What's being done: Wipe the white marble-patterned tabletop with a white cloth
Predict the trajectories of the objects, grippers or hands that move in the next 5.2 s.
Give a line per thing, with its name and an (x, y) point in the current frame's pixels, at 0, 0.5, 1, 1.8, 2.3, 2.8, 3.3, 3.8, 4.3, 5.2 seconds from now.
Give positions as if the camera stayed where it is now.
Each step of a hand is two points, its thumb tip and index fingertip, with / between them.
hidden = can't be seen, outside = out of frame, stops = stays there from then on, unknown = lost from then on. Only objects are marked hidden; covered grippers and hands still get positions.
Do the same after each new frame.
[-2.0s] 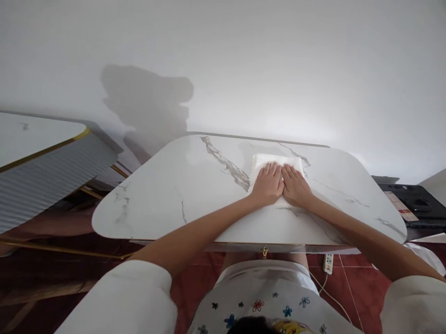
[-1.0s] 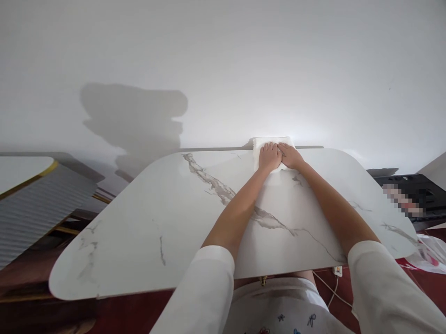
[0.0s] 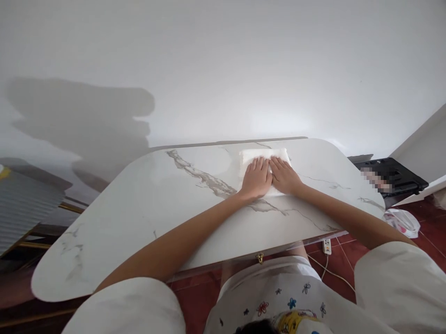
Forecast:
folded white cloth: (266, 171) (269, 207) (286, 209) (270, 152) (266, 145) (276, 147) (279, 162) (281, 202) (294, 203) (273, 151)
left hand: (268, 172)/(267, 160) (272, 210)/(271, 189) (294, 209)/(289, 189) (270, 152)/(271, 146) (269, 144)/(268, 138) (280, 147)/(277, 140) (281, 163)/(279, 154) (280, 202)/(279, 184) (297, 207)/(295, 186) (277, 152)/(275, 144)
right hand: (271, 173)/(268, 161) (278, 211)/(271, 190) (295, 211)/(288, 190) (275, 153)/(272, 145) (272, 146)/(270, 138) (282, 148)/(280, 141) (284, 163)/(282, 153) (286, 203)/(283, 185) (302, 207)/(295, 187) (280, 152)/(276, 143)

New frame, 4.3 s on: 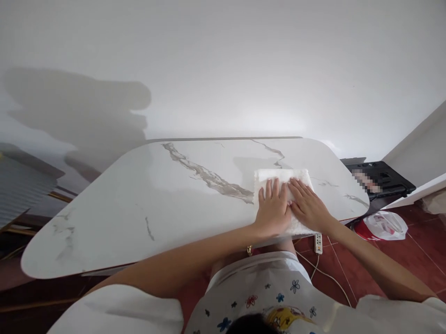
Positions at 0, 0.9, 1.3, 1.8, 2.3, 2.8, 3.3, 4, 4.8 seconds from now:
folded white cloth: (284, 199) (267, 149) (266, 142) (272, 142) (277, 153) (279, 178) (280, 198) (285, 163) (271, 143)
left hand: (286, 202)/(286, 183) (271, 150)/(270, 142) (271, 143)/(269, 138) (279, 144)/(276, 138) (281, 155)/(279, 146) (282, 181)/(280, 167) (284, 202)/(282, 183) (289, 165)/(286, 154) (278, 142)/(274, 137)
right hand: (291, 202)/(285, 183) (274, 150)/(271, 142) (273, 143)/(270, 136) (281, 144)/(277, 137) (284, 154)/(281, 146) (286, 180)/(281, 167) (288, 199)/(282, 183) (290, 164)/(287, 154) (278, 143)/(275, 136)

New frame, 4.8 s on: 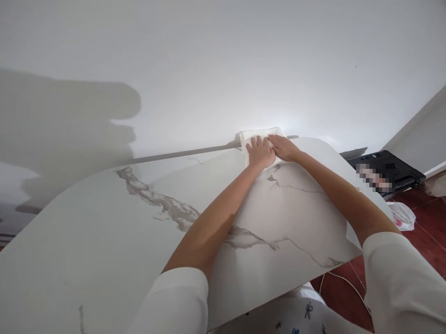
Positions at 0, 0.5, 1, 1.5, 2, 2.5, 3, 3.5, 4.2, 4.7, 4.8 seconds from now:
folded white cloth: (263, 148) (271, 145) (280, 157) (286, 184) (295, 219) (316, 224) (299, 180) (278, 151) (279, 145) (287, 152) (287, 156)
left hand: (271, 147)/(266, 139) (281, 145)/(275, 138) (287, 159)/(282, 148) (293, 188)/(287, 170) (304, 228)/(295, 199) (325, 230)/(315, 201) (307, 185)/(299, 167) (286, 152)/(282, 143) (289, 144)/(283, 137) (296, 155)/(289, 143) (298, 159)/(291, 147)
right hand: (272, 147)/(266, 138) (282, 146)/(276, 137) (289, 158)/(282, 147) (294, 186)/(287, 169) (306, 224)/(295, 199) (326, 227)/(314, 201) (307, 183)/(300, 166) (286, 152)/(280, 141) (289, 144)/(282, 137) (295, 153)/(288, 143) (297, 157)/(289, 146)

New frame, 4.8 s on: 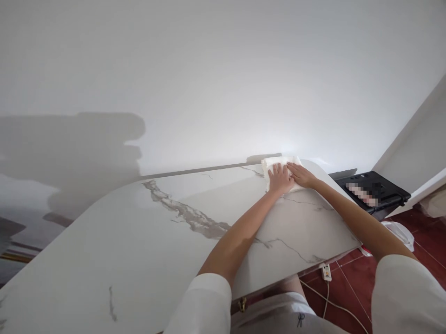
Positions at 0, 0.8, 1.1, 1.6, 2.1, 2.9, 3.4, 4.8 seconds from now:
folded white cloth: (282, 173) (294, 201) (299, 214) (307, 221) (302, 190) (281, 163) (286, 162) (311, 217)
left hand: (291, 176)/(285, 166) (304, 206)/(296, 189) (309, 218)/(300, 198) (320, 228)/(309, 206) (311, 194)/(305, 181) (290, 164)/(286, 157) (295, 162)/(291, 156) (321, 221)/(311, 199)
right hand: (290, 175)/(284, 166) (303, 203)/(295, 188) (308, 215)/(300, 198) (318, 225)/(308, 205) (310, 192)/(303, 180) (290, 165)/(286, 157) (294, 163)/(289, 155) (317, 216)/(309, 197)

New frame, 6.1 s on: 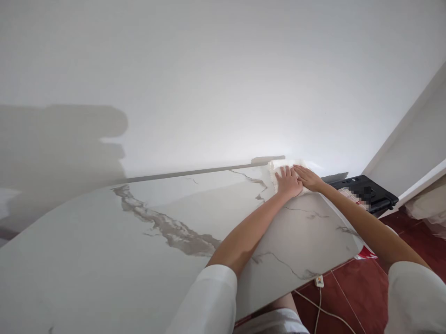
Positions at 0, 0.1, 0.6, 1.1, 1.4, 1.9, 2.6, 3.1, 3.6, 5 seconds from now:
folded white cloth: (289, 177) (286, 173) (281, 166) (283, 165) (291, 172) (309, 197) (320, 218) (321, 197) (305, 174) (199, 180)
left hand: (298, 179)/(292, 168) (295, 175)/(289, 165) (288, 166)/(284, 159) (293, 166)/(287, 159) (301, 176)/(295, 165) (318, 202)/(309, 187) (338, 226)/(323, 203) (335, 203)/(323, 187) (315, 177)/(309, 167) (199, 187)/(199, 174)
right hand: (296, 177)/(290, 168) (294, 174)/(289, 165) (287, 166)/(283, 158) (291, 165)/(286, 158) (299, 174)/(294, 165) (316, 199)/(308, 185) (332, 220)/(320, 201) (331, 199)/(321, 186) (313, 175)/(308, 166) unknown

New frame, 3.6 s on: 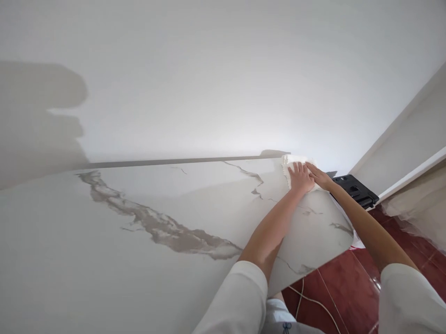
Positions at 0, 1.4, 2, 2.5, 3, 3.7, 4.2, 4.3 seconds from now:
folded white cloth: (300, 172) (188, 171) (90, 183) (81, 181) (16, 210) outside outside (6, 270)
left hand: (310, 175)/(304, 165) (188, 178)/(188, 164) (91, 187)/(95, 170) (63, 183)/(79, 165) outside/(14, 193) outside outside outside/(25, 233)

